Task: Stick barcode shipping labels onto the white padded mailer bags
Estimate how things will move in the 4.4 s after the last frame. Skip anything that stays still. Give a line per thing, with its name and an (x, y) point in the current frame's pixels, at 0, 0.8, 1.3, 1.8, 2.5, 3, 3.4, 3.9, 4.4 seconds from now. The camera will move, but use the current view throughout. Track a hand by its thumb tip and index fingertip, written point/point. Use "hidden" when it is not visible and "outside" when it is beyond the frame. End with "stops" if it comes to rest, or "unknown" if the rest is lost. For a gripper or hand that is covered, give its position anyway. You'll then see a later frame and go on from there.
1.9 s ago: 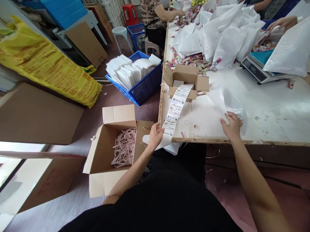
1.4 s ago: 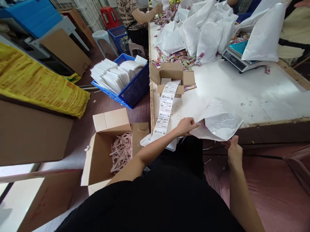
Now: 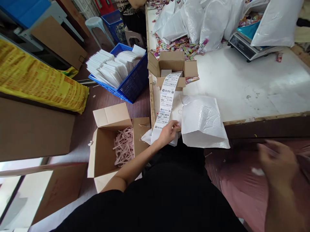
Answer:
white padded mailer bag: (203, 121) (199, 122) (190, 118) (190, 118) (190, 118) (190, 118) (197, 117) (196, 119) hidden
long strip of barcode shipping labels: (166, 103) (166, 103) (166, 103) (164, 103) (166, 104) (160, 99) (162, 98) (164, 98) (167, 96)
barcode shipping label: hidden hidden hidden hidden (168, 125) (182, 130) (188, 117) (187, 119) hidden
thin adhesive backing strip: (269, 151) (209, 148) (191, 156) (125, 131) hidden hidden hidden hidden hidden
left hand: (178, 128)/(181, 127) (176, 120)/(175, 116) (168, 124)/(165, 120) (128, 138)/(128, 136) (165, 132)/(167, 134) (157, 117)/(159, 117) unknown
right hand: (247, 140)/(251, 133) (216, 132)/(215, 135) (188, 143)/(183, 152) (160, 121)/(162, 121) (170, 128)/(170, 121) (199, 127)/(201, 129) (183, 120)/(183, 111) (211, 110)/(214, 110) (254, 92)/(266, 90)

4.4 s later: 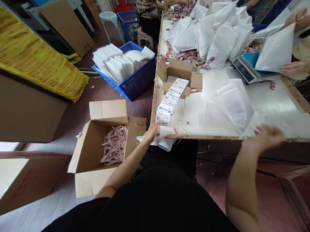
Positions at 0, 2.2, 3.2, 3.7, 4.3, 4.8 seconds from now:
white padded mailer bag: (235, 105) (235, 105) (202, 132) (198, 128) stops
long strip of barcode shipping labels: (170, 102) (176, 106) (176, 106) (175, 107) (169, 122) (180, 117)
barcode shipping label: hidden hidden hidden hidden (159, 142) (177, 143)
thin adhesive backing strip: hidden (253, 167) (183, 164) (134, 144) (90, 140) hidden
left hand: (162, 120)/(161, 126) (170, 134)/(175, 125) (187, 119)/(189, 125) (150, 139)/(153, 141) (162, 131)/(160, 130) (175, 133)/(178, 138)
right hand: (252, 114)/(262, 113) (246, 168)/(252, 156) (200, 151)/(201, 154) (165, 128)/(167, 125) (153, 168)/(147, 167) (181, 144)/(180, 142)

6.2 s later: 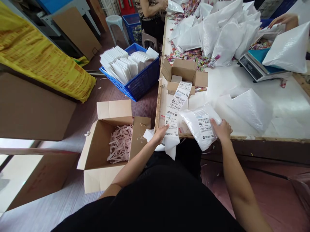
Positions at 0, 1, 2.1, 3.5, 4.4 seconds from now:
white padded mailer bag: (247, 108) (247, 108) (228, 132) (220, 131) (215, 132)
long strip of barcode shipping labels: (175, 111) (176, 107) (186, 108) stops
thin adhesive backing strip: hidden hidden hidden (254, 167) (194, 157)
left hand: (171, 124)/(173, 126) (172, 124)/(173, 127) (206, 138)/(204, 143) (194, 136)/(202, 131) (199, 121)/(197, 120)
right hand: (211, 119)/(221, 119) (291, 128)/(294, 124) (218, 151)/(211, 146) (241, 158)/(250, 148) (216, 150)/(213, 156)

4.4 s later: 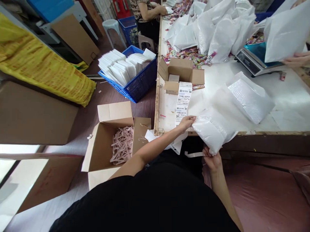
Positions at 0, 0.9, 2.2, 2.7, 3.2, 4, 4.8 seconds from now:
white padded mailer bag: (213, 129) (209, 128) (209, 126) (206, 125) hidden hidden hidden
white padded mailer bag: (249, 98) (249, 98) (249, 98) (249, 98) (249, 98) (249, 98) (217, 130)
long strip of barcode shipping labels: (183, 104) (176, 110) (174, 107) (174, 107) (174, 106) (180, 104) (180, 108)
barcode shipping label: hidden (174, 123) (204, 126) (205, 124) hidden hidden hidden
left hand: (197, 118)/(196, 118) (152, 130)/(153, 132) (171, 127)/(174, 127) (172, 125)/(174, 126) (171, 125)/(173, 128) (177, 121)/(175, 116) (197, 135)/(195, 140)
right hand: (215, 146)/(213, 153) (177, 136)/(175, 137) (195, 131)/(196, 121) (220, 117)/(224, 123) outside/(291, 140) (232, 123)/(230, 119) (200, 148)/(201, 152)

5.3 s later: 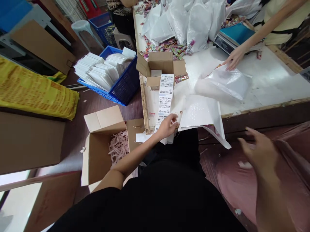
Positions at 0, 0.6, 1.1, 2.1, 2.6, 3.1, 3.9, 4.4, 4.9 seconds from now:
white padded mailer bag: (202, 116) (202, 116) (201, 116) (181, 111) (181, 111) (181, 111) (190, 111) hidden hidden
white padded mailer bag: (225, 84) (225, 84) (225, 84) (225, 84) (225, 84) (225, 84) (225, 84) (225, 84) (213, 84)
barcode shipping label: hidden hidden hidden (164, 121) (169, 127) (181, 124) (183, 111) hidden hidden
thin adhesive backing strip: hidden (235, 131) (220, 146) (113, 139) hidden hidden hidden hidden hidden
left hand: (180, 124)/(181, 123) (185, 119)/(188, 118) (188, 117)/(183, 120) (124, 143)/(118, 140) (165, 130)/(168, 130) unknown
right hand: (234, 137)/(237, 124) (222, 130)/(221, 137) (214, 129)/(214, 132) (165, 123)/(168, 119) (172, 127)/(176, 117) (199, 115)/(198, 117) (201, 106)/(208, 106) (250, 104)/(234, 102) (202, 93)/(202, 95)

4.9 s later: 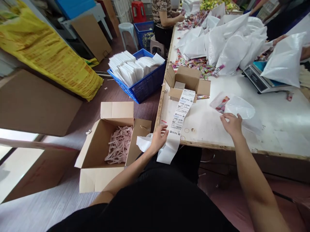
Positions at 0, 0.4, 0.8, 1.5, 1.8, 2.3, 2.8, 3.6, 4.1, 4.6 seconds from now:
white padded mailer bag: (236, 111) (224, 134) (213, 140) (216, 141) (219, 145) (208, 147) (203, 141) (206, 134) stops
long strip of barcode shipping labels: (180, 115) (181, 115) (181, 115) (181, 115) (181, 115) (181, 115) (181, 115) (181, 115) (178, 116) (186, 122)
thin adhesive backing strip: hidden hidden hidden hidden hidden hidden (248, 181) (176, 162) (94, 157) hidden
left hand: (170, 131)/(168, 127) (205, 137)/(200, 142) (192, 147)/(187, 153) (188, 146)/(184, 151) (199, 158)/(212, 153) (185, 153)/(196, 154) (183, 140)/(174, 147) (182, 160)/(182, 161) (141, 131)/(138, 128) (188, 141)/(186, 138)
right hand: (222, 116)/(220, 118) (232, 162)/(230, 161) unknown

